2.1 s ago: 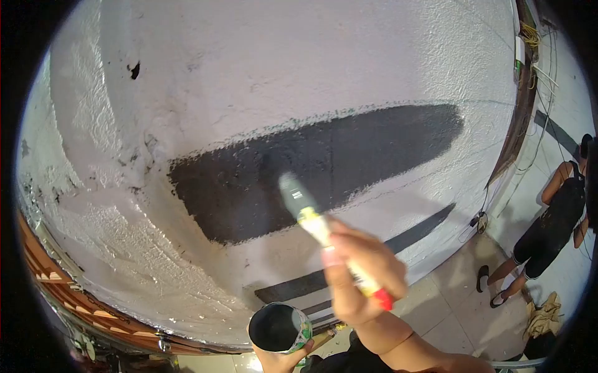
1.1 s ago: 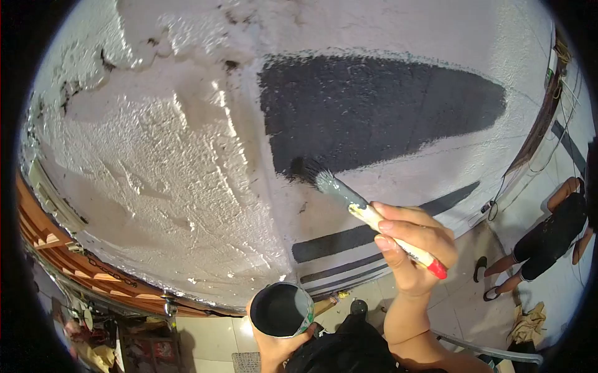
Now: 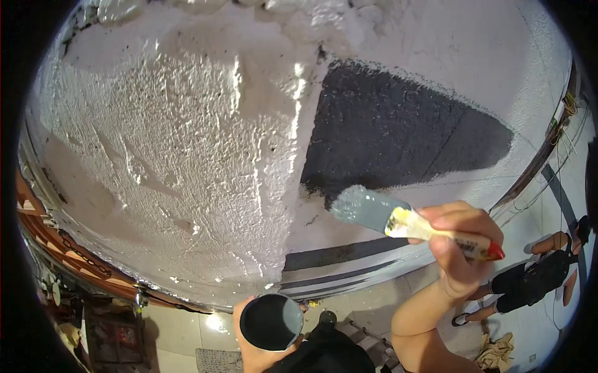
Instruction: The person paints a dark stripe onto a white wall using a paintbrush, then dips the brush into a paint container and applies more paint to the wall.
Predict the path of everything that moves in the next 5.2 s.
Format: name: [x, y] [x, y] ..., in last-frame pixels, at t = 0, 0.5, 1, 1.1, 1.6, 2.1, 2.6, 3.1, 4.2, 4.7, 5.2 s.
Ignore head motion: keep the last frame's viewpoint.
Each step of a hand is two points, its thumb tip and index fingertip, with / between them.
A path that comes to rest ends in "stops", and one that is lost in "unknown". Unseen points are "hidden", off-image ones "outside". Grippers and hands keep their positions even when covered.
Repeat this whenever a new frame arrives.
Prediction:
paintbrush with red-tipped wooden handle: [404, 223] [407, 245] [363, 232] [362, 231] [364, 235] [363, 234] [359, 235] [360, 235] [370, 227] [383, 231] [382, 231]
small round paint container with green-white label: [271, 323] [272, 324] [267, 330] [266, 331] [263, 336] [265, 337] [262, 338] [263, 339] hidden [263, 334] [266, 333]
left hand: [299, 339]/[264, 302] [302, 344]/[260, 305] [296, 349]/[252, 311] unknown
right hand: [428, 242]/[434, 225] [404, 279]/[410, 277] [365, 262]/[362, 264] [366, 261]/[367, 265] [368, 265]/[368, 268] [371, 262]/[372, 266] [367, 266]/[369, 268] [370, 267]/[372, 269] [373, 265]/[378, 266] [381, 267]/[389, 269] [387, 266]/[391, 267]

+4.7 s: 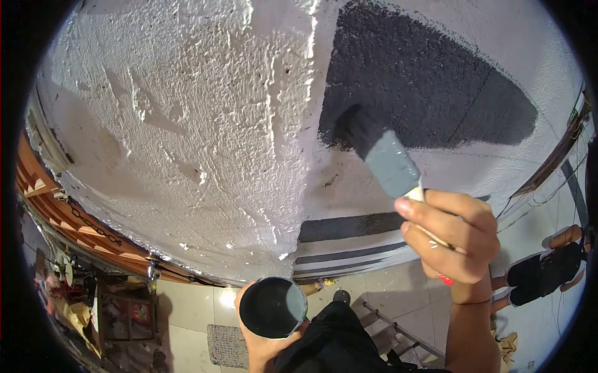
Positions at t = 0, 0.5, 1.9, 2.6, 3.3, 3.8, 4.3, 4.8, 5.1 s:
paintbrush with red-tipped wooden handle: [408, 189] [407, 190] [386, 200] [390, 198] [396, 196] [399, 196] [390, 189] [395, 190] [383, 194]
left hand: [304, 328]/[259, 291] [308, 328]/[263, 286] [319, 314]/[292, 277] [320, 318]/[291, 282] [325, 318]/[293, 283] stops
right hand: [406, 232]/[414, 234] [412, 232]/[417, 232] [402, 236]/[406, 236] [402, 242]/[408, 241] [411, 238]/[415, 236] [411, 245]/[415, 241] [406, 238]/[406, 229] [410, 237]/[411, 231] [400, 233]/[402, 233]

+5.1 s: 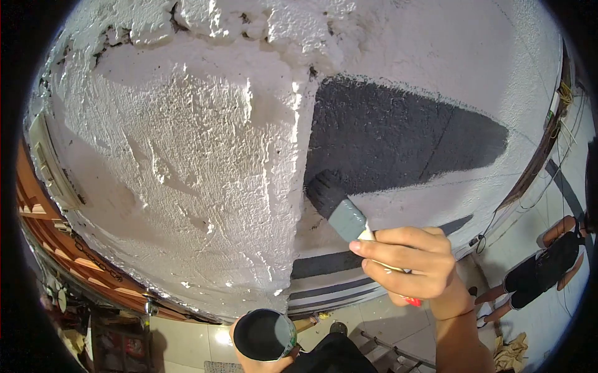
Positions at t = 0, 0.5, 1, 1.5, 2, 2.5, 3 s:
paintbrush with red-tipped wooden handle: [360, 233] [372, 232] [364, 233] [365, 237] [382, 229] [402, 217] [445, 244]
small round paint container with green-white label: [264, 336] [266, 334] [264, 335] [264, 335] [264, 334] [268, 331] [282, 326]
left hand: [323, 344]/[289, 317] [323, 346]/[288, 320] [322, 350]/[286, 326] [324, 352]/[288, 328] [326, 351]/[290, 328] [324, 348]/[293, 316] [317, 344]/[280, 306]
right hand: [377, 263]/[377, 263] [384, 261]/[386, 262] [377, 263]/[381, 264] [380, 270]/[383, 265] [389, 263]/[395, 264] [414, 250]/[418, 249] [444, 262]/[454, 258]

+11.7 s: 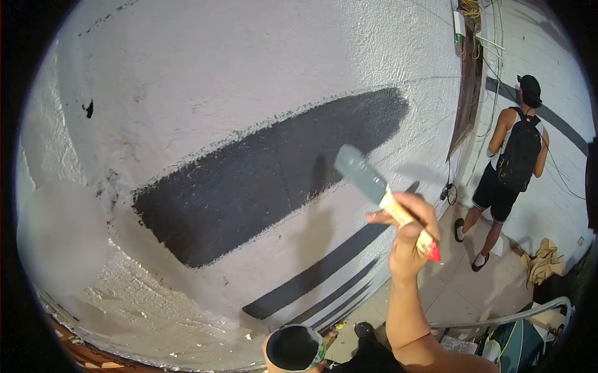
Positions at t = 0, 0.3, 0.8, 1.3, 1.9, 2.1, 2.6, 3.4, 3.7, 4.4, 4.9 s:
paintbrush with red-tipped wooden handle: [389, 201] [412, 161] [411, 151] [429, 150] [358, 207] [397, 177] [298, 242] [373, 183] [256, 228] [383, 167] [428, 146]
small round paint container with green-white label: hidden hidden hidden [334, 313] [316, 323] [316, 324] [300, 335] [287, 349] [285, 354] hidden hidden
right hand: [411, 225]/[398, 193] [426, 180]/[415, 160] [424, 162]/[411, 152] [444, 153]/[431, 148] [370, 218]/[362, 205] [404, 182]/[402, 173] [307, 257]/[302, 244] [388, 189]/[378, 177] [265, 239]/[259, 221] [393, 173]/[385, 163] [434, 154]/[430, 148]

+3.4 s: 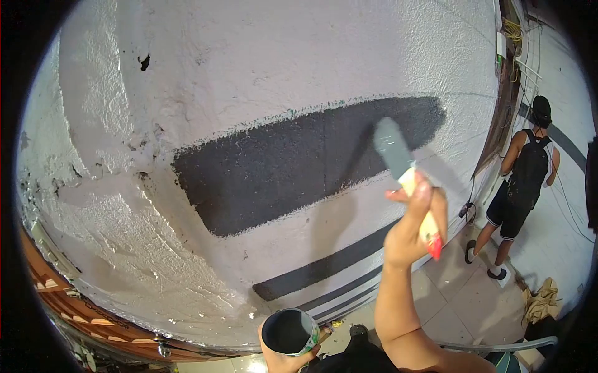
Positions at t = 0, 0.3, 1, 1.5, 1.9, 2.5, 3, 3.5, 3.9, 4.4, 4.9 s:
paintbrush with red-tipped wooden handle: [409, 180] [302, 201] [418, 169] [460, 157] [414, 187] [434, 224] [405, 246] [396, 250] [393, 253] [389, 253] [403, 244]
small round paint container with green-white label: [290, 333] [287, 337] hidden hidden [344, 297] [353, 277] [367, 271] [373, 270] stops
right hand: [422, 188]/[414, 176] [308, 213]/[306, 195] [427, 175]/[420, 166] [465, 166]/[461, 160] [422, 196]/[415, 188] [454, 210]/[445, 212] [409, 233]/[415, 241] [394, 243]/[405, 248] [389, 245]/[400, 250] [385, 245]/[395, 249] [415, 221]/[415, 236]

